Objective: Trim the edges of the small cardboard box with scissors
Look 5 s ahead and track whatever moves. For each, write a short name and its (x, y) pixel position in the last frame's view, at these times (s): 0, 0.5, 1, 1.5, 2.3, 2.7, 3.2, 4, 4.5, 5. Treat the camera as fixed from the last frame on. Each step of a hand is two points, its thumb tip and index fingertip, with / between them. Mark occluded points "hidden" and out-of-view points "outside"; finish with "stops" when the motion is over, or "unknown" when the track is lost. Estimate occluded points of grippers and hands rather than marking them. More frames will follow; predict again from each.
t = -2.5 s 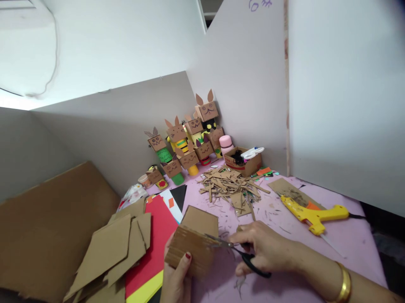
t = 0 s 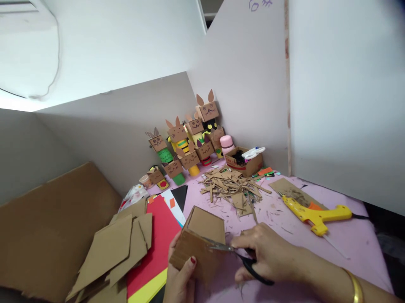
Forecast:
small cardboard box: (199, 243) (200, 242) (203, 244) (202, 244) (201, 243) (195, 241) (195, 241) (213, 242) (211, 264) (212, 269)
black-handled scissors: (240, 254) (238, 251) (237, 252) (236, 253) (237, 250) (242, 251) (243, 252) (245, 251) (241, 261) (242, 263)
left hand: (192, 253)/(179, 233) (192, 252)/(181, 234) (199, 256)/(180, 232) (198, 256)/(179, 232) (195, 255)/(179, 233) (188, 250)/(176, 233) (187, 251)/(175, 233) (213, 272)/(187, 230) (218, 293)/(192, 250) (219, 295)/(194, 259)
right hand: (234, 286)/(242, 262) (229, 273)/(243, 263) (228, 273)/(243, 264) (228, 280)/(239, 264) (228, 278)/(243, 268) (239, 282)/(250, 267) (240, 285)/(249, 268) (235, 280)/(227, 217) (233, 294)/(224, 239) (238, 293)/(225, 233)

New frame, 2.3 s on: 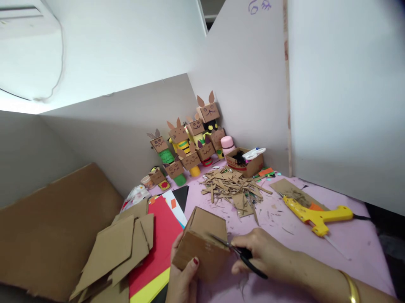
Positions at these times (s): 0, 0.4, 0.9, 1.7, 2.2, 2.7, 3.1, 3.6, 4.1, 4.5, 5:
small cardboard box: (202, 243) (197, 241) (196, 241) (214, 242) (212, 264) (213, 269) (215, 272) (207, 268) (207, 266) (214, 268) (217, 265)
black-handled scissors: (237, 250) (243, 252) (244, 252) (246, 251) (241, 261) (243, 263) (241, 263) (240, 245) (240, 252) (261, 254) (269, 281)
left hand: (196, 255)/(180, 233) (189, 250)/(177, 233) (188, 251)/(176, 233) (214, 272)/(189, 231) (219, 293)/(193, 250) (220, 295)/(196, 258) (221, 294)/(199, 257) (202, 287)/(211, 283) (211, 284)/(205, 266) (221, 289)/(203, 251) (224, 292)/(209, 252)
right hand: (229, 278)/(244, 269) (240, 282)/(251, 268) (240, 285)/(249, 268) (236, 280)/(228, 218) (234, 294)/(225, 239) (238, 293)/(226, 234) outside/(224, 238) (234, 269)/(226, 241) (236, 278)/(226, 246) (270, 294)/(249, 264) outside/(267, 290)

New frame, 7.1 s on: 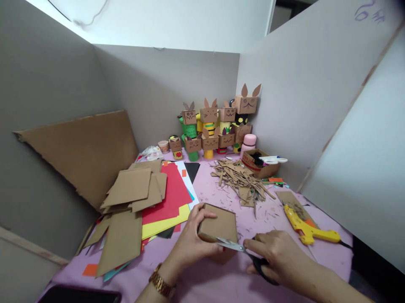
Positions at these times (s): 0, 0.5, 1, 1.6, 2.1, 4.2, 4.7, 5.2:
small cardboard box: (219, 231) (219, 231) (219, 231) (219, 231) (220, 231) (211, 205) (213, 214) (216, 216)
black-handled scissors: (249, 254) (245, 253) (243, 250) (241, 251) (241, 249) (240, 217) (243, 211) (243, 209)
left hand: (219, 251)/(216, 219) (219, 254)/(216, 220) (221, 255)/(217, 220) (223, 256)/(217, 221) (224, 258)/(216, 221) (198, 212)/(182, 198) (205, 221)/(186, 193) (222, 226)/(189, 203)
right hand: (249, 268)/(251, 256) (242, 274)/(245, 250) (239, 269)/(244, 251) (236, 272)/(242, 250) (241, 271)/(245, 247) (228, 218)/(231, 205) (233, 206)/(236, 204) (233, 205)/(234, 203)

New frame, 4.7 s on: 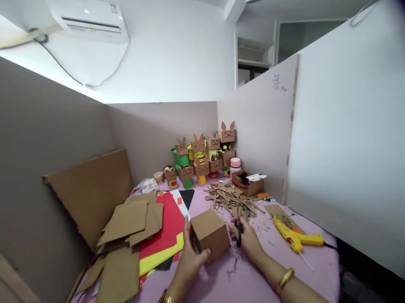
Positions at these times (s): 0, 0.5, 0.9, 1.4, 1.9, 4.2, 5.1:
small cardboard box: (210, 235) (213, 234) (205, 229) (210, 233) (218, 229) hidden (221, 234)
black-handled scissors: (238, 228) (238, 226) (234, 229) (238, 225) (240, 225) (234, 239) (241, 232)
left hand: (203, 241)/(184, 217) (220, 244)/(187, 223) (210, 239)/(184, 221) (199, 233)/(181, 215) (209, 252)/(196, 217) unknown
right hand: (228, 224)/(231, 223) (228, 223)/(230, 222) (225, 229)/(225, 223) (228, 221)/(229, 220) (230, 221)/(229, 220) (228, 248)/(222, 240) (235, 233)/(229, 219)

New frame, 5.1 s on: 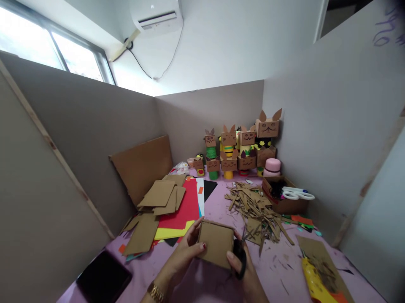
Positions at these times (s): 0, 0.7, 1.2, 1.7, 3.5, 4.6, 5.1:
small cardboard box: (215, 244) (213, 232) (208, 224) (212, 225) (206, 226) (210, 231) (212, 222)
black-handled scissors: (240, 252) (236, 239) (242, 235) (231, 237) (236, 239) (236, 241) (235, 238)
left hand: (205, 243)/(203, 217) (198, 230)/(202, 211) (193, 225)/(194, 210) (198, 223)/(198, 213) (205, 232)/(185, 217) (208, 245)/(197, 216) (212, 236)/(199, 208)
right hand: (229, 252)/(235, 229) (229, 235)/(230, 217) (234, 226)/(239, 218) (219, 233)/(224, 216) (225, 238)/(230, 223) (224, 233)/(228, 226) (225, 233)/(231, 225)

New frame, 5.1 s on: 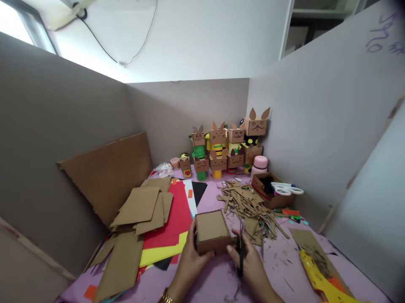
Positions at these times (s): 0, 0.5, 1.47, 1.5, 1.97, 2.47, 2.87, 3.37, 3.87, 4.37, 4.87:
small cardboard box: (213, 232) (215, 232) (216, 236) (215, 237) (214, 246) (203, 259) (201, 268) (200, 275) stops
black-handled scissors: (240, 247) (245, 243) (254, 235) (254, 237) (246, 246) (237, 250) (253, 276) (241, 287) (241, 291) stops
left hand: (214, 249)/(195, 218) (215, 250)/(199, 221) (207, 252)/(202, 233) (207, 252)/(201, 232) (213, 259)/(192, 225) (203, 247)/(194, 212) (205, 252)/(209, 219) (204, 275)/(210, 225) (204, 277)/(210, 226) (203, 278)/(210, 226) (203, 283)/(210, 227)

